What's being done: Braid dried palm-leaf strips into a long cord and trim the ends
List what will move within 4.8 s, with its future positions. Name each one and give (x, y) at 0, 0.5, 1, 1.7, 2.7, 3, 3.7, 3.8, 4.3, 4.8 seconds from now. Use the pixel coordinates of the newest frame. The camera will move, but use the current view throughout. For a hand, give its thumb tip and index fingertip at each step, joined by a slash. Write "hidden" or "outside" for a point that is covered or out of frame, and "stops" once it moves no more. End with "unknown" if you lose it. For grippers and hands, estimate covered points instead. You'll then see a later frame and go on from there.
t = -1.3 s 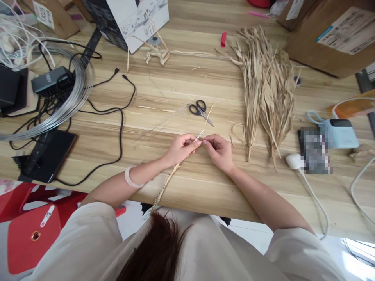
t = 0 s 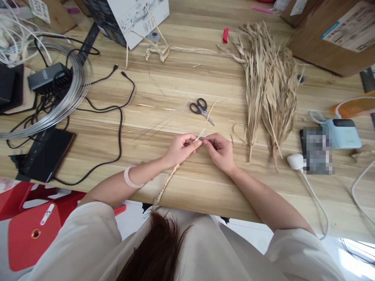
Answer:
braided palm-leaf cord: (172, 174) (172, 172) (169, 164) (170, 164) (164, 170) (165, 175) (167, 168) (166, 169) (169, 171) (169, 171)
long dried palm-leaf strip: hidden hidden hidden (340, 42) (372, 167) (290, 199) (223, 211) (221, 210) (209, 217) (206, 217)
left hand: (204, 143)/(199, 147) (202, 142)/(197, 146) (192, 132)/(189, 135) (192, 132)/(189, 136) (192, 137)/(189, 138) (196, 146)/(195, 142) (193, 139)/(192, 136) (193, 139)/(191, 139) stops
right hand: (204, 142)/(203, 143) (220, 134)/(222, 130) (271, 134)/(268, 129) (295, 127)/(278, 125) (238, 160)/(237, 153) (219, 160)/(216, 156) (204, 168)/(193, 165) (202, 168)/(192, 164) (197, 167)/(188, 162) (196, 166)/(187, 160)

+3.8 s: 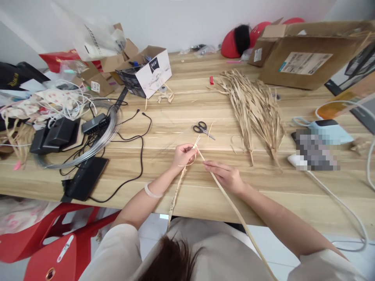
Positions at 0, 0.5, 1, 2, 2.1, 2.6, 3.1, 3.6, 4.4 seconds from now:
braided palm-leaf cord: (181, 177) (184, 179) (184, 180) (184, 180) (184, 180) (186, 181) (183, 179) (178, 182) (179, 185)
long dried palm-leaf strip: (234, 208) (225, 217) (222, 217) (209, 223) (219, 223) (214, 227) (261, 195) (281, 158) (282, 152)
left hand: (200, 150)/(198, 151) (201, 149)/(197, 153) (200, 150)/(197, 153) (205, 151)/(200, 154) (205, 151)/(200, 154) (207, 153)/(203, 158) (202, 148)/(200, 152) (207, 152)/(205, 156) (211, 156)/(203, 164)
right hand: (211, 172)/(202, 168) (207, 173)/(198, 168) (206, 172)/(197, 166) (202, 169)/(195, 169) (203, 167)/(196, 168) (205, 166)/(197, 167) (209, 160)/(203, 159) (219, 147)/(214, 150) (217, 147)/(215, 151)

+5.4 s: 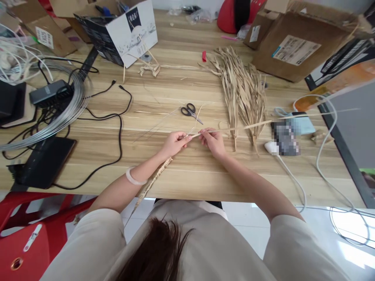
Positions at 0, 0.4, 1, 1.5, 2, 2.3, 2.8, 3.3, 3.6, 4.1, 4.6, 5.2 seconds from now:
long dried palm-leaf strip: (262, 123) (262, 114) (245, 123) stops

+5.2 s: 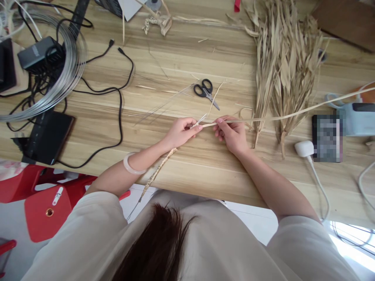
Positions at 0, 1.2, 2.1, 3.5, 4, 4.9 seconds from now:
left hand: (205, 127)/(198, 133) (205, 127)/(198, 133) (205, 127)/(198, 133) (202, 124)/(200, 132) (201, 121)/(200, 131) (199, 119)/(202, 126)

